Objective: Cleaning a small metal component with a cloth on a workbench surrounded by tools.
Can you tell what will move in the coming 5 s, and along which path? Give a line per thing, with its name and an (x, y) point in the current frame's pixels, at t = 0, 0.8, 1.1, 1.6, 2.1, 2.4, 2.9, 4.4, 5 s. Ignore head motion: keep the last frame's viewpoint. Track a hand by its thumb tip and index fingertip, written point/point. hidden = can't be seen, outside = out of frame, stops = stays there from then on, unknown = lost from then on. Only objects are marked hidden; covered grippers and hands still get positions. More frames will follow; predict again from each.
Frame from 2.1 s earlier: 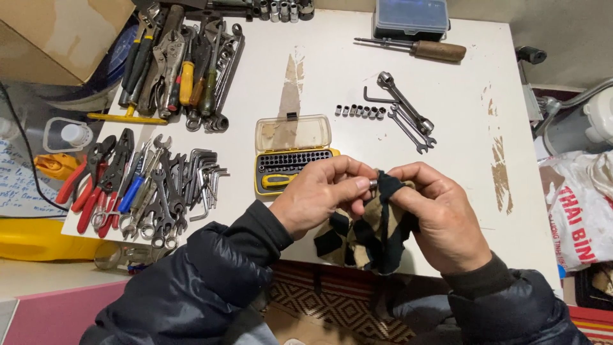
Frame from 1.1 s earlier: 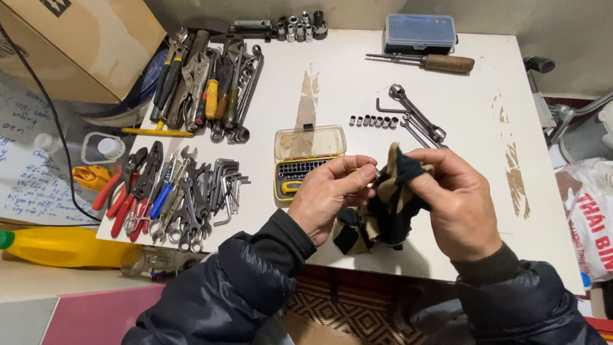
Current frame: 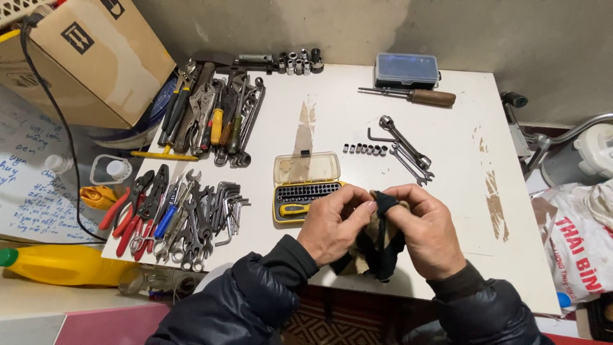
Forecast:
black and tan striped cloth: (377, 238) (373, 245) (371, 249) (373, 252) (378, 253) (370, 253) (381, 256) (378, 256) (371, 257)
left hand: (374, 206)/(372, 204) (362, 212)/(362, 217) (365, 216)/(366, 219) (366, 217)/(367, 223) (370, 217)/(370, 223) (367, 215)/(367, 226) (371, 217)/(369, 222) (370, 213)/(365, 230) (368, 208)/(364, 228)
right hand: (386, 210)/(382, 197) (384, 218)/(376, 211) (383, 228)/(378, 222) (385, 229)/(379, 221) (389, 219)/(381, 215) (383, 233)/(381, 225) (393, 220)/(386, 216) (388, 227)/(385, 225) (387, 234)/(382, 223)

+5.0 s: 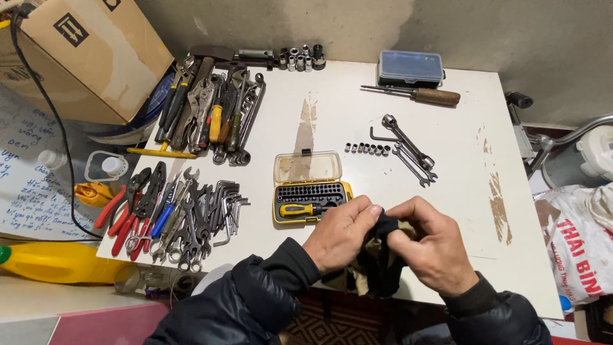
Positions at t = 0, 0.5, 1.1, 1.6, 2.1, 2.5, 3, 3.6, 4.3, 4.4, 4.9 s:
black and tan striped cloth: (376, 259) (384, 258) (387, 257) (384, 255) (383, 247) (383, 252) (382, 254) (378, 252) (381, 257) (382, 257) (386, 257)
small chrome socket: hidden hidden hidden hidden (380, 208) (382, 208) (381, 211) (380, 208) (381, 221) (380, 221) hidden
left hand: (375, 210)/(369, 229) (377, 210)/(369, 224) (378, 211)/(371, 225) (375, 210)/(370, 227) (372, 207)/(373, 212) (374, 212)/(375, 210) (374, 214)/(383, 208) (372, 202)/(378, 203) (376, 207)/(375, 223) (376, 208)/(375, 222) (381, 218)/(384, 218)
right hand: (392, 236)/(388, 225) (397, 223)/(391, 217) (401, 222)/(390, 214) (397, 226)/(388, 217) (405, 217)/(391, 203) (402, 221)/(394, 209) (398, 222)/(393, 211) (391, 222)/(388, 208) (398, 231)/(386, 219) (397, 230)/(383, 218) (397, 230)/(390, 219)

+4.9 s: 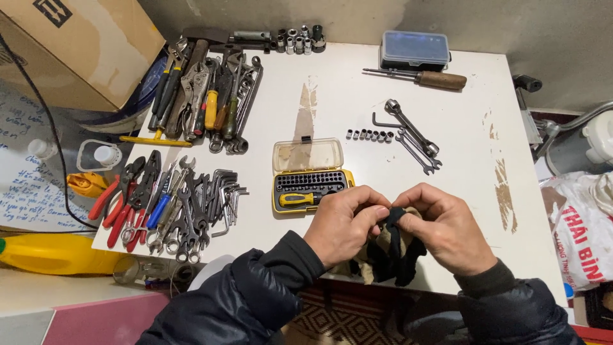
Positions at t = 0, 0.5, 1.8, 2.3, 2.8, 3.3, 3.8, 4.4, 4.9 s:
black and tan striped cloth: (390, 249) (379, 253) (380, 237) (393, 243) (383, 250) (388, 249) (394, 249) (386, 250) (394, 249)
left hand: (384, 209)/(388, 208) (378, 203)/(376, 220) (377, 197)/(377, 192) (385, 205)/(386, 205) (381, 197)/(377, 216) (388, 202)/(383, 215) (392, 207)/(393, 212) (386, 207)/(388, 214) (389, 210)/(391, 210)
right hand: (401, 222)/(394, 210) (396, 227)/(386, 218) (394, 205)/(389, 193) (403, 213)/(396, 206) (395, 225)/(387, 211) (396, 222)/(392, 213) (408, 219)/(405, 215) (404, 224)/(397, 211) (406, 219)/(405, 216)

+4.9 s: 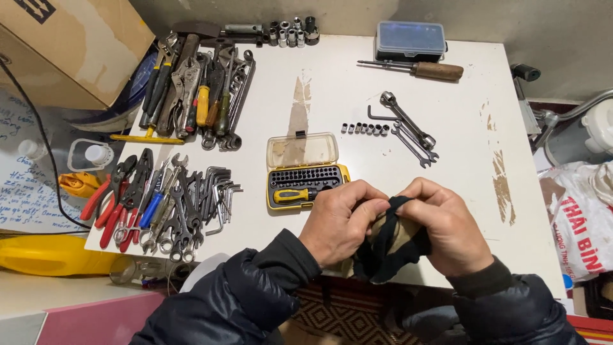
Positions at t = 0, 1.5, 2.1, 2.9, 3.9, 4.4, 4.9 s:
black and tan striped cloth: (390, 241) (419, 206) (414, 206) (425, 202) (423, 201) (420, 201) (420, 206)
left hand: (383, 202)/(386, 202) (362, 192)/(353, 194) (353, 188)/(344, 187) (337, 129)/(332, 133) (345, 124)/(343, 120) (347, 124)/(345, 119) (336, 125)/(333, 111)
right hand: (402, 211)/(400, 208) (473, 177)/(474, 167) (449, 183)/(447, 174) (462, 182)/(458, 173) (457, 190)/(453, 177) (455, 189)/(451, 176) (451, 189)/(445, 176)

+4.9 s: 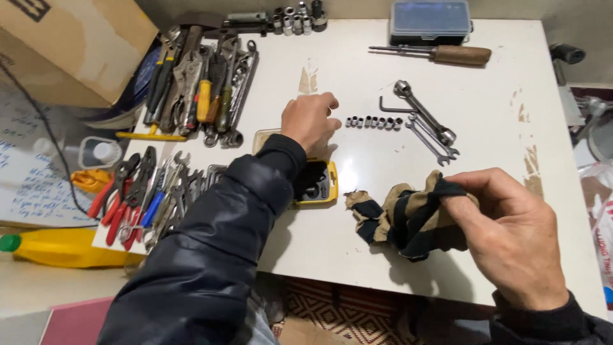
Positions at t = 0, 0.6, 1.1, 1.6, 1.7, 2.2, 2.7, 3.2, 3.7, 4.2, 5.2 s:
black and tan striped cloth: (414, 218) (386, 224) (380, 225) (376, 229) (376, 229) (374, 229) stops
left hand: (334, 124)/(331, 108) (242, 182)/(244, 177) (252, 182)/(249, 181) (251, 178)/(251, 181) (251, 177)/(249, 181) (257, 177)/(255, 179) (256, 176)/(253, 180) (255, 178)/(253, 180) (252, 177)/(250, 177) (253, 174)/(252, 177) (253, 172)/(253, 176)
right hand: (449, 201)/(444, 185) (403, 197)/(399, 187) (394, 194)/(392, 186) (384, 198)/(379, 189) (384, 199)/(379, 190) (382, 201)/(378, 193) (381, 203)/(376, 195) (379, 205)/(373, 195) (380, 206)/(373, 197) (380, 204)/(374, 195) (379, 210)/(371, 200)

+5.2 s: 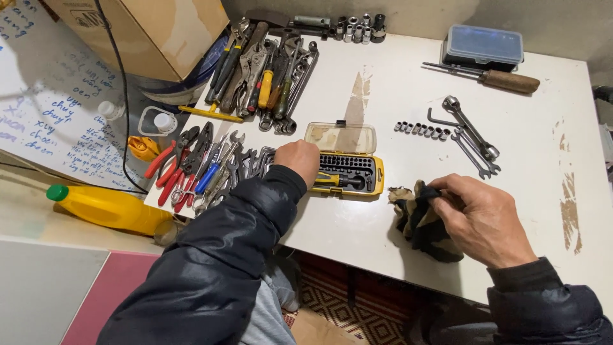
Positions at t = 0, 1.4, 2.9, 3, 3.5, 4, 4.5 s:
black and tan striped cloth: (424, 221) (416, 204) (409, 200) (409, 198) (422, 217) (430, 211) (420, 206)
small chrome socket: hidden (404, 171) (400, 165) (403, 163) (429, 173) hidden hidden
left hand: (305, 157)/(302, 162) (396, 164)/(394, 175) (391, 157)/(393, 173) (394, 155)/(394, 172) (430, 173)/(423, 186) (436, 171)/(429, 176) (416, 163)/(422, 164)
right hand: (436, 202)/(429, 192) (431, 184)/(428, 166) (428, 165)/(424, 151) (427, 166)/(424, 150) (446, 187)/(444, 173) (453, 180)/(455, 162) (435, 180)/(438, 161)

